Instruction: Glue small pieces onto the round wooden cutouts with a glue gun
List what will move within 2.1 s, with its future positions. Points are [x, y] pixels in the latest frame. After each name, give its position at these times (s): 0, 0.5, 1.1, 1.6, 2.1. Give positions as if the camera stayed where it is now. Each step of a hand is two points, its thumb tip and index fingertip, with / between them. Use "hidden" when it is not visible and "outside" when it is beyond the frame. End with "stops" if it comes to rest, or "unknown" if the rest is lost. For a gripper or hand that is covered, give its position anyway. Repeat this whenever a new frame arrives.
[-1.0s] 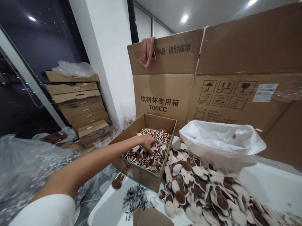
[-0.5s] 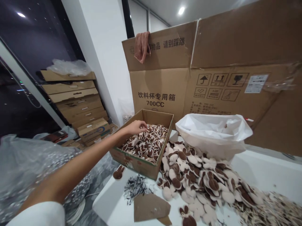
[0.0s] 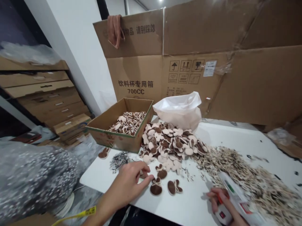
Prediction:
white hot glue gun: [238, 200] [228, 209] [215, 200] [213, 205] [211, 203]
brown bunny-shaped cutout: [156, 187] [156, 189] [170, 176] [176, 181] [177, 182]
left hand: [152, 176]/[149, 176] [165, 190]/[159, 186] [171, 176]/[166, 167] [175, 179]/[169, 171] [178, 182]/[171, 174]
right hand: [221, 193]/[215, 192] [216, 208]/[205, 207] [205, 206]/[204, 218] [201, 207]/[205, 224] [201, 209]/[205, 224]

